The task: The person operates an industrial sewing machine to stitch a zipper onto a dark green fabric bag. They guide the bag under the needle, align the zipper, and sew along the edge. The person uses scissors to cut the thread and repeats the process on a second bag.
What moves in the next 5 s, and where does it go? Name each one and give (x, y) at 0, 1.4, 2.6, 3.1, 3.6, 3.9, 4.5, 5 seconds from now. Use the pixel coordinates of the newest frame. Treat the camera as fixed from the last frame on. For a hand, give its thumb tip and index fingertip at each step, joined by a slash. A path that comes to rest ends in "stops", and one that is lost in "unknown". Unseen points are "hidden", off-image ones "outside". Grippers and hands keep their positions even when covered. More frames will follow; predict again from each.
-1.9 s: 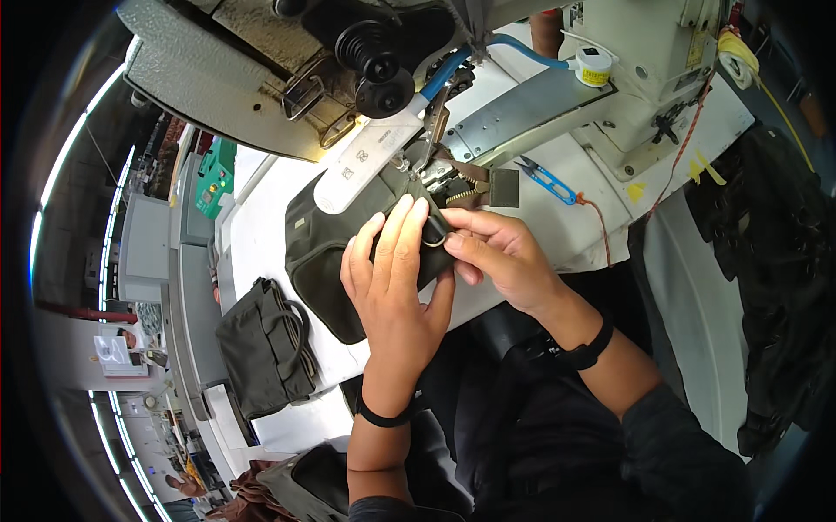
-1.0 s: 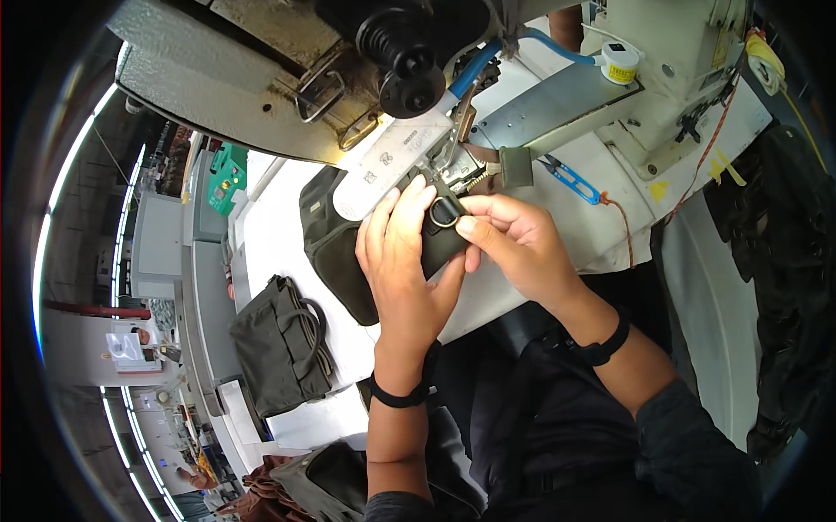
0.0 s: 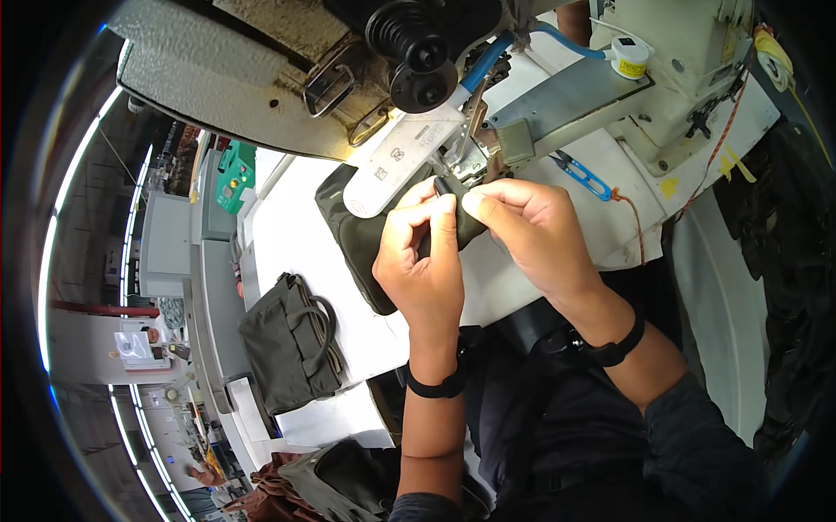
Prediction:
dark green fabric bag: (368, 235) (378, 221) (358, 224) (370, 229) (359, 222) (363, 215) (377, 194) (377, 186)
left hand: (447, 205)/(442, 204) (446, 225)/(445, 199) (444, 234)/(447, 193) (448, 232)/(456, 199) (457, 243)/(451, 190) (457, 243)/(451, 189) (457, 237)/(460, 188) (444, 241)/(455, 192)
right hand: (475, 199)/(466, 210) (470, 220)/(461, 209) (474, 194)/(470, 202) (482, 199)/(487, 218) (483, 180)/(507, 214) (482, 167)/(511, 203) (512, 157)/(506, 149) (496, 138)/(481, 143)

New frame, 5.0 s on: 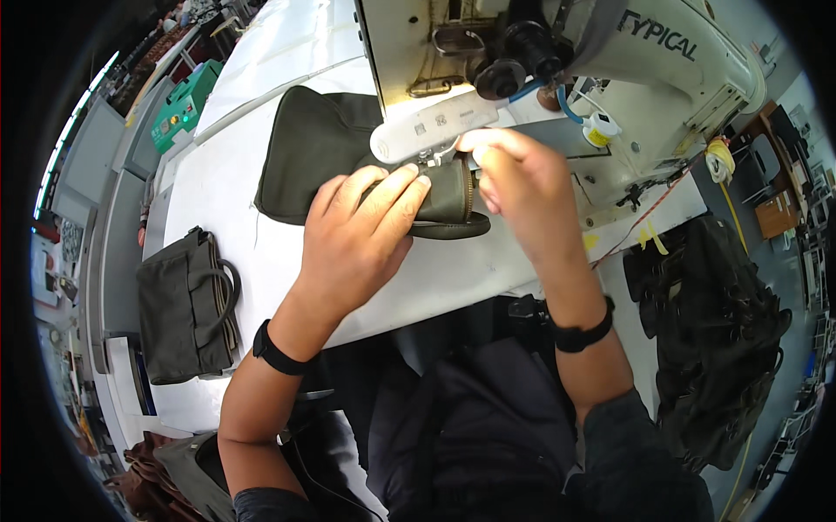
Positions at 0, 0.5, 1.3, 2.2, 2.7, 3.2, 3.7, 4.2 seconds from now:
dark green fabric bag: (353, 157) (347, 159) (342, 156) (340, 157) (335, 151) (345, 148) (343, 144) (339, 142)
right hand: (482, 152)/(465, 153) (452, 179)/(447, 166) (451, 168)/(445, 163) unknown

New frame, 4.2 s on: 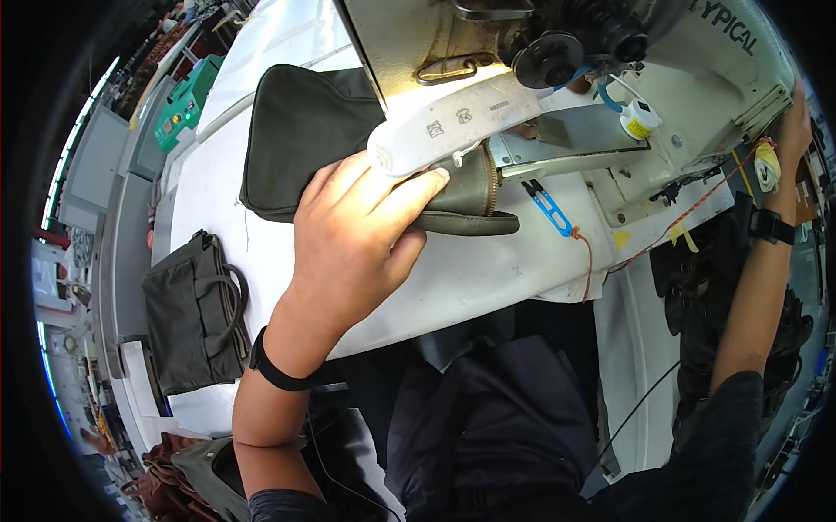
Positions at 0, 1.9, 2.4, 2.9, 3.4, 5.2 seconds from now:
dark green fabric bag: (340, 137) (435, 197) (438, 176) (444, 181) (453, 182) (348, 81)
left hand: (397, 220)/(436, 179) (409, 195)/(423, 145) (399, 194)/(416, 147) (406, 193)/(432, 175) (407, 197)/(439, 176) (401, 190)/(418, 176)

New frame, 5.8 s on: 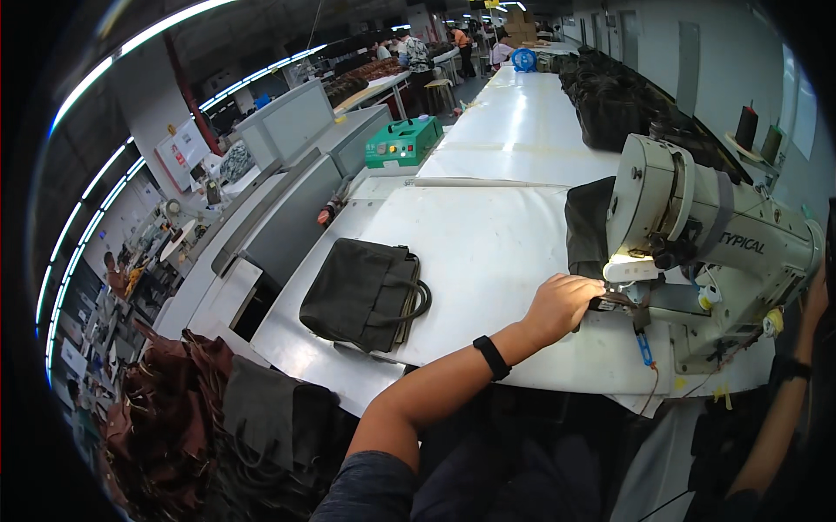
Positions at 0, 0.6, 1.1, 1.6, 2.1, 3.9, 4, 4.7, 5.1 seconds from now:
dark green fabric bag: (588, 228) (580, 218) (559, 213) (524, 252) (525, 273) (507, 254) (508, 255) (501, 261) (501, 257)
left hand: (587, 300)/(599, 291) (568, 329)/(603, 269) (542, 251)/(566, 245) (521, 310)/(547, 300) (533, 338)/(559, 326) (503, 323)/(486, 274) (502, 322)/(484, 277) (419, 312)/(419, 272) (456, 308)/(456, 274)

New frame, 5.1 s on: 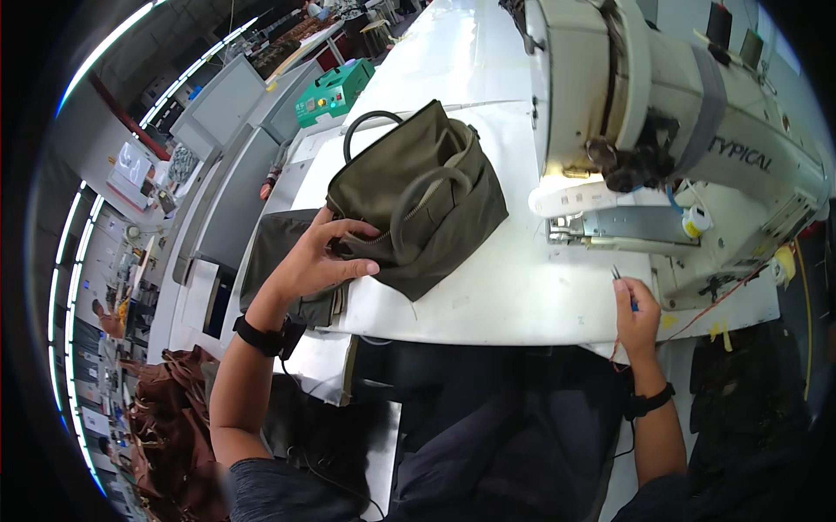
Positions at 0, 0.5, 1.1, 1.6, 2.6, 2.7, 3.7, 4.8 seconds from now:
dark green fabric bag: (418, 202) (427, 131) (393, 80) (397, 74) stops
dark green fabric bag: (281, 254) (281, 254) (281, 254) (281, 254) (425, 236) (431, 254) (449, 259) (449, 233)
blue thread snips: (627, 291) (639, 303) (640, 303) (641, 303) (629, 264) (628, 267) (638, 280) (638, 280)
left hand: (374, 273)/(374, 232) (384, 101)/(380, 108) (381, 80)/(359, 59) (322, 143)/(315, 126) (331, 227)/(332, 211) (326, 242)/(333, 220) (409, 319)/(426, 295) (430, 247)/(453, 231)
right hand: (618, 286)/(619, 285) (631, 300)/(631, 298) (625, 324)/(631, 306) (631, 298)/(634, 298) (630, 269)/(642, 257) (616, 274)/(628, 257) (448, 246)/(437, 256) (522, 274)/(512, 273)

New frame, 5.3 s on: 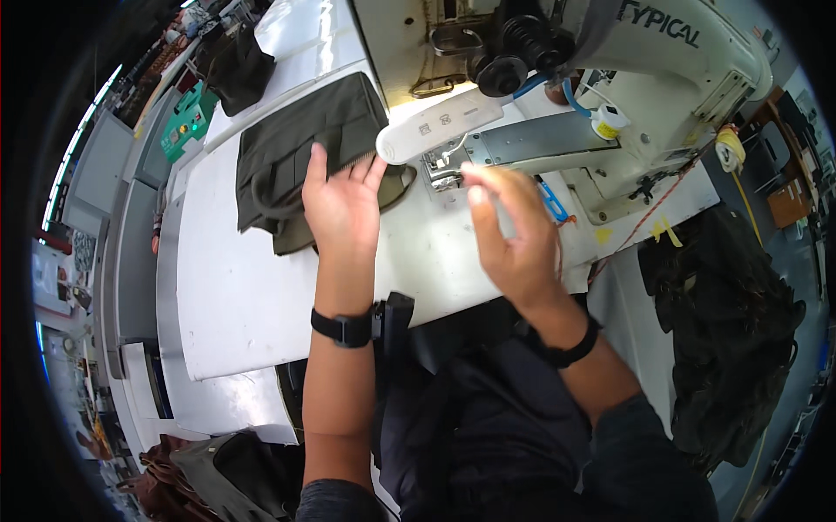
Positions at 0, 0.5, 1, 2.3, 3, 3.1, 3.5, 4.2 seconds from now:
dark green fabric bag: (307, 157) (346, 131) (345, 130) (314, 166) (317, 174) (320, 172) (353, 151) (335, 150)
left hand: (316, 145)/(344, 130) (373, 102)/(404, 105) (371, 95)/(396, 91) (353, 141)/(372, 118) (355, 167)/(376, 144) (365, 164)/(385, 140) (397, 137)/(433, 127) (407, 153)/(431, 167)
right hand: (473, 191)/(467, 170) (488, 140)/(486, 139) (479, 132)/(472, 123) (447, 128)/(452, 126) (450, 144)/(455, 145) (451, 139)/(461, 140) (480, 132)/(475, 124) (448, 115)/(453, 119)

